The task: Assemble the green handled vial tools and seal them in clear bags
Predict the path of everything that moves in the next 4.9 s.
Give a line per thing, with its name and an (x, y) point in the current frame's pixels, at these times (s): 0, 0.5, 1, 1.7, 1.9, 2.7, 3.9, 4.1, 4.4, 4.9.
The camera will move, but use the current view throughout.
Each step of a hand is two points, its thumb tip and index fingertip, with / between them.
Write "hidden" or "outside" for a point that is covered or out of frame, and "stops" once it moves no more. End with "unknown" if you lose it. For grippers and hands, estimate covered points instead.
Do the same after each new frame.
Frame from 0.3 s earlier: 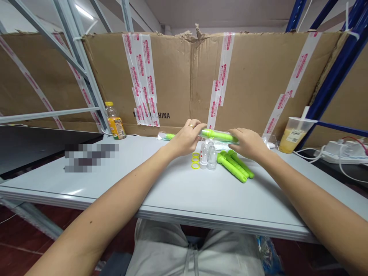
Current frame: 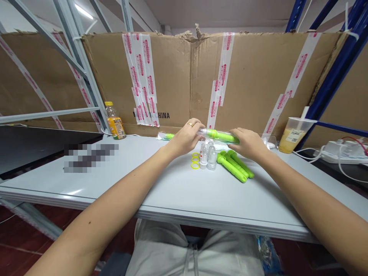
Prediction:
green handled vial tool: (219, 135) (218, 133) (221, 135) (223, 136) (223, 136) (227, 141) (226, 141) (230, 169) (209, 169) (215, 169)
clear plastic bag: (230, 138) (230, 137) (231, 138) (231, 138) (231, 138) (230, 141) (226, 141) (230, 167) (210, 170) (215, 170)
left hand: (201, 135)/(206, 130) (206, 135)/(206, 126) (206, 134)/(207, 130) (208, 139)/(208, 132) (208, 136)/(206, 130) (210, 140)/(212, 135) (207, 133)/(206, 128) (205, 129)/(202, 126) (201, 127)/(200, 124) (212, 128)/(209, 129)
right hand: (231, 144)/(230, 137) (230, 143)/(232, 139) (231, 142)/(234, 139) (230, 142)/(234, 139) (230, 141)/(234, 138) (225, 145)/(230, 139) (221, 143)/(229, 141) (211, 147)/(221, 145) (205, 136)/(210, 142) (217, 136)/(220, 139)

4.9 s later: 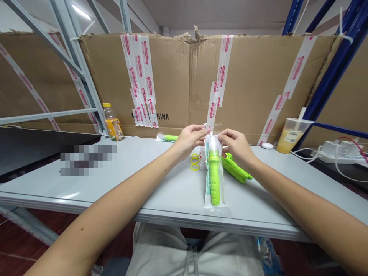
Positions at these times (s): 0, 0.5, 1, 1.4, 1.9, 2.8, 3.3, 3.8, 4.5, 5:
green handled vial tool: (214, 170) (214, 171) (218, 171) (219, 173) (219, 170) (219, 170) (217, 171) (217, 172) (225, 171) (221, 172)
clear plastic bag: (215, 172) (215, 172) (219, 173) (220, 174) (220, 173) (220, 174) (219, 175) (218, 176) (227, 175) (222, 176)
left hand: (211, 130)/(208, 131) (211, 135)/(209, 136) (211, 137)/(208, 138) (213, 138)/(210, 136) (212, 136)/(210, 133) (211, 137)/(213, 138) (217, 136)/(214, 142) (216, 135)/(208, 143) (214, 140)/(210, 145) (215, 139)/(207, 144)
right hand: (216, 137)/(219, 141) (216, 136)/(217, 140) (219, 138)/(221, 141) (218, 139)/(219, 138) (223, 139)/(225, 137) (225, 135)/(225, 137) (221, 136)/(223, 133) (224, 137)/(227, 143) (226, 136)/(227, 134) (225, 137)/(223, 130)

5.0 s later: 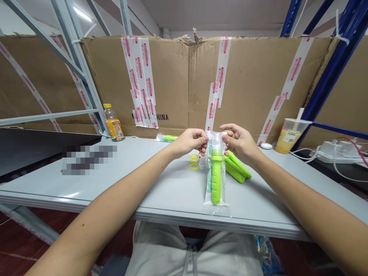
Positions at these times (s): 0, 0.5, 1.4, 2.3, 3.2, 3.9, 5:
green handled vial tool: (216, 170) (217, 176) (213, 177) (174, 140) stops
clear plastic bag: (216, 173) (218, 180) (214, 181) (173, 141) stops
left hand: (213, 139)/(205, 144) (217, 140)/(216, 146) (214, 141)/(212, 140) (159, 138)/(156, 138) (175, 145)/(175, 143) (181, 172)/(172, 170) (195, 171)/(194, 172)
right hand: (223, 137)/(221, 130) (219, 139)/(216, 136) (217, 138)/(217, 131) (227, 138)/(228, 133) (227, 139)/(228, 137) (233, 148)/(236, 151) (232, 153)/(230, 152)

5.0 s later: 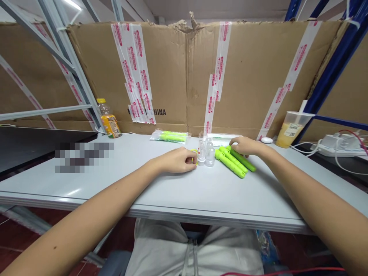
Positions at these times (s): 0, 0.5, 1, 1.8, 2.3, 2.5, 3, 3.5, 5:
green plastic handle: (243, 159) (242, 157) (228, 158) (233, 158) hidden hidden hidden (222, 164) (238, 156)
yellow ring: (196, 163) (194, 159) (203, 140) (214, 141) (221, 134) (222, 136) (217, 139) (217, 150) (215, 141)
left hand: (194, 167)/(193, 168) (191, 162)/(189, 166) (204, 142)/(200, 146) (217, 142)/(213, 146) (220, 139)/(217, 144) (223, 141)/(221, 145) (217, 139)/(215, 143) (219, 145)/(218, 151) (222, 145)/(222, 138)
right hand: (232, 148)/(229, 147) (235, 151)/(233, 144) (224, 156)/(212, 140) (221, 154)/(215, 140) (218, 137)/(221, 134) (218, 137)/(223, 132) (220, 142)/(223, 130) (217, 161)/(212, 142) (221, 150)/(227, 146)

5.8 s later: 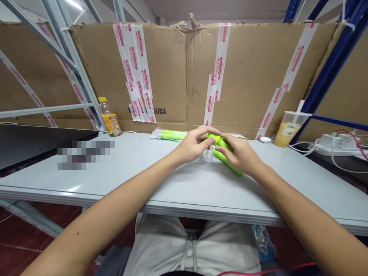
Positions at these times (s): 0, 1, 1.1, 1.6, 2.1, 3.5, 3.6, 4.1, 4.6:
green plastic handle: (225, 146) (225, 153) (225, 154) (231, 148) (233, 150) stops
yellow ring: (215, 139) (216, 141) (215, 142) (222, 133) (224, 137) (222, 141) (224, 139) stops
small clear vial with white base: (200, 156) (200, 156) (200, 156) (200, 156) (200, 152) (213, 129) (216, 125) stops
left hand: (220, 140)/(222, 136) (219, 144)/(224, 138) (219, 143)/(223, 138) (211, 134)/(214, 126) (201, 154)/(201, 150) (213, 142)/(210, 135) (212, 150)/(211, 141) (209, 165)/(213, 147) (215, 159)/(214, 151)
right hand: (217, 148)/(214, 139) (220, 140)/(220, 158) (221, 140)/(219, 156) (228, 133)/(221, 142) (226, 140)/(221, 146) (225, 144)/(219, 151) (226, 143)/(220, 147) stops

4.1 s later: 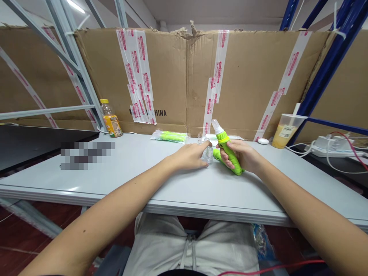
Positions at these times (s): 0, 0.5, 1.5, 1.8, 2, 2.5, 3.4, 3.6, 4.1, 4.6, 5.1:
green plastic handle: (230, 153) (230, 153) (227, 158) (221, 159) (219, 157) (216, 157) (214, 155) (213, 156) (213, 157) (213, 157) (217, 158)
yellow ring: (223, 140) (223, 139) (218, 147) (213, 146) (214, 143) (215, 142) (214, 140) (213, 142) (213, 141) (213, 140) hidden
small clear vial with white base: (216, 126) (216, 126) (210, 135) (207, 133) (209, 130) (213, 128) stops
clear plastic cap: (208, 155) (209, 154) (207, 132) (205, 130) (208, 127) stops
left hand: (208, 165)/(212, 148) (214, 160)/(213, 152) (211, 137)/(207, 125) (215, 135)/(205, 122) (214, 134)/(206, 122) (219, 136)/(212, 132) (217, 130)/(214, 140) (219, 134)/(212, 133) (221, 135)/(214, 142) (215, 132)/(217, 138) (220, 134)/(214, 136)
right hand: (226, 143)/(219, 147) (226, 144)/(220, 148) (219, 149)/(216, 155) (213, 150)/(213, 154) (213, 147)/(210, 150) (212, 146)/(210, 149) (211, 144)/(208, 147) (210, 145)/(208, 149) (209, 146)/(208, 149) (213, 143)/(208, 149) (210, 143)/(213, 152)

